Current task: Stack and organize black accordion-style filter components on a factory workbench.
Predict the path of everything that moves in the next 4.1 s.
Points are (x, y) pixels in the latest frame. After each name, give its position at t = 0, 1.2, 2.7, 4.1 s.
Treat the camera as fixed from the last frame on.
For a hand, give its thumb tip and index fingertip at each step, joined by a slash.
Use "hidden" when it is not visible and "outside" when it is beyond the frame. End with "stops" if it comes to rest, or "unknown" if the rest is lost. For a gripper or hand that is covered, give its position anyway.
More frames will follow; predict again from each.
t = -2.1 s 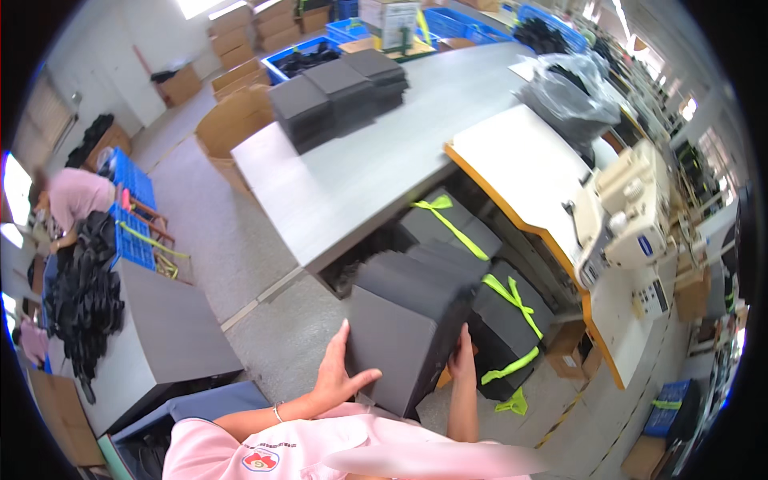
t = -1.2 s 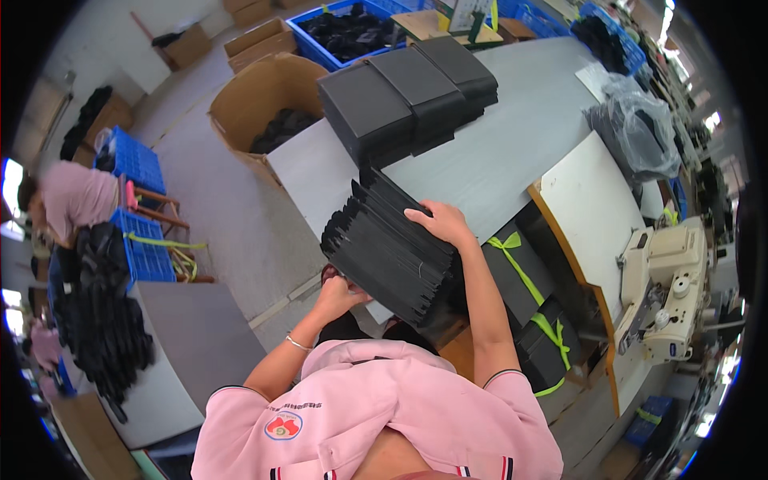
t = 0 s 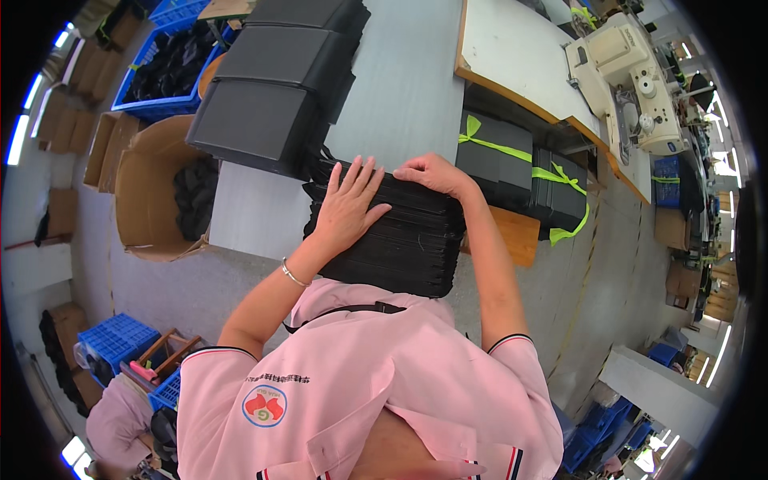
left hand: (386, 207)/(378, 168) (380, 202)/(380, 178) (377, 201)/(379, 181) (368, 153)/(371, 142)
right hand: (395, 176)/(398, 178) (397, 170)/(401, 176) (399, 174)/(390, 165) (403, 171)/(402, 163)

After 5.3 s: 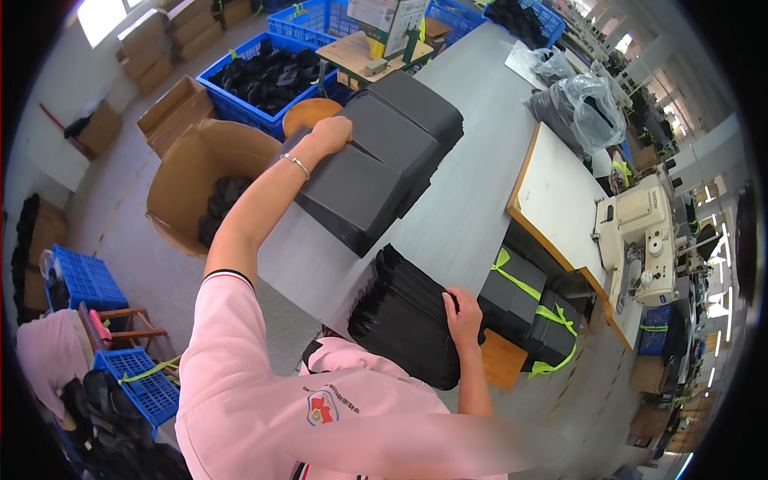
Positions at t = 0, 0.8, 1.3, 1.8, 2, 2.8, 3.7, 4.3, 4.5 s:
stack of black pleated filter pieces: (406, 318) (407, 307) (413, 309) (416, 298) (413, 309) (407, 311) (424, 310) stops
row of piled flat black panels: (370, 162) (370, 162) (376, 155) (397, 123) (405, 126) (403, 139) stops
left hand: (341, 144)/(347, 144) (339, 212)/(303, 182) (321, 189)/(333, 197) (361, 142)/(342, 167) (370, 144)/(350, 170) (371, 236)/(381, 247) (443, 312)/(455, 271) (443, 307)/(457, 269) unknown
right hand: (445, 295)/(450, 292) (445, 294)/(450, 292) (445, 293)/(450, 291) (445, 286)/(450, 285) (443, 291)/(448, 288) (464, 315)/(459, 304) (431, 386)/(448, 371) stops

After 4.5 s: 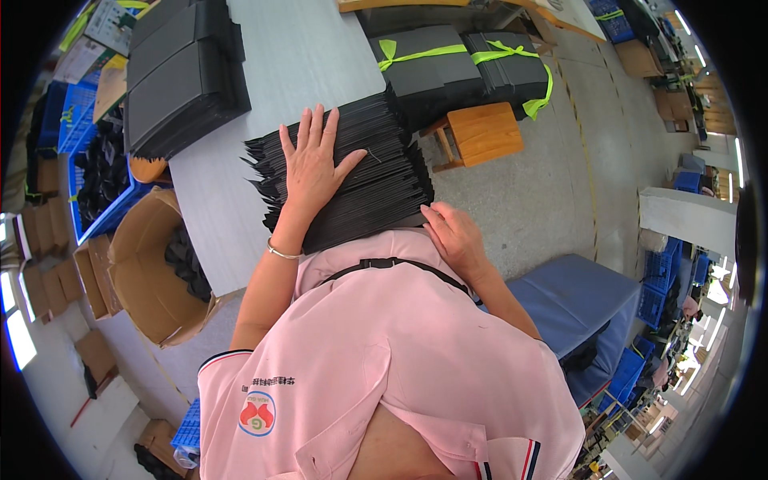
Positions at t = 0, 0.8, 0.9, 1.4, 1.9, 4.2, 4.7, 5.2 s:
right hand: (429, 227)/(425, 209) (427, 233)/(430, 230) (429, 234)/(432, 233) (425, 232)/(412, 209) (425, 232)/(413, 213) (417, 225)/(406, 204) stops

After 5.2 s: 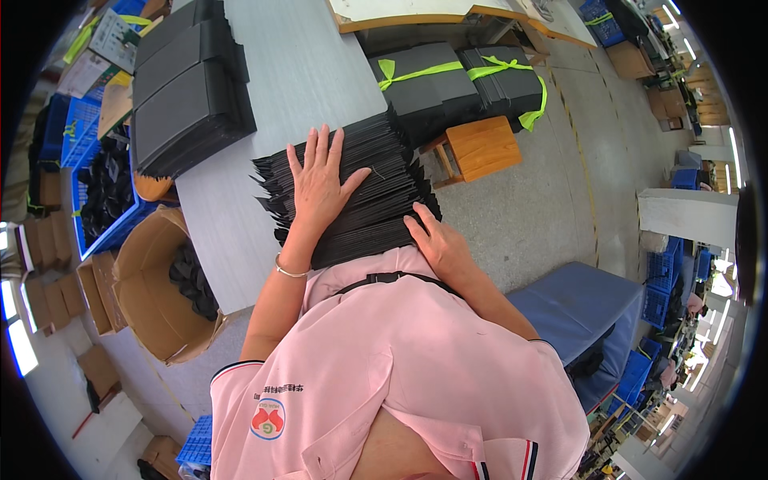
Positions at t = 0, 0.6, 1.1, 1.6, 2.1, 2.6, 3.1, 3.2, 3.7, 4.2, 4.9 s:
right hand: (421, 237)/(410, 218) (420, 232)/(404, 201) (418, 230)/(409, 209) (420, 229)/(407, 196) (419, 230)/(407, 195) (419, 225)/(408, 202) (418, 239)/(403, 181) (419, 239)/(402, 182) (419, 239)/(405, 195) (419, 239)/(406, 195) (395, 231)/(402, 174)

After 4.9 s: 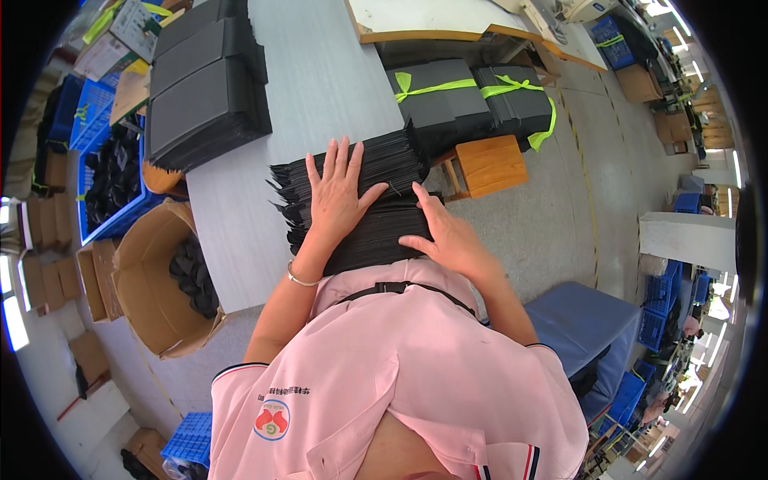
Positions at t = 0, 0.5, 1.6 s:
right hand: (404, 242)/(415, 187) (395, 234)/(409, 190) (400, 227)/(413, 201)

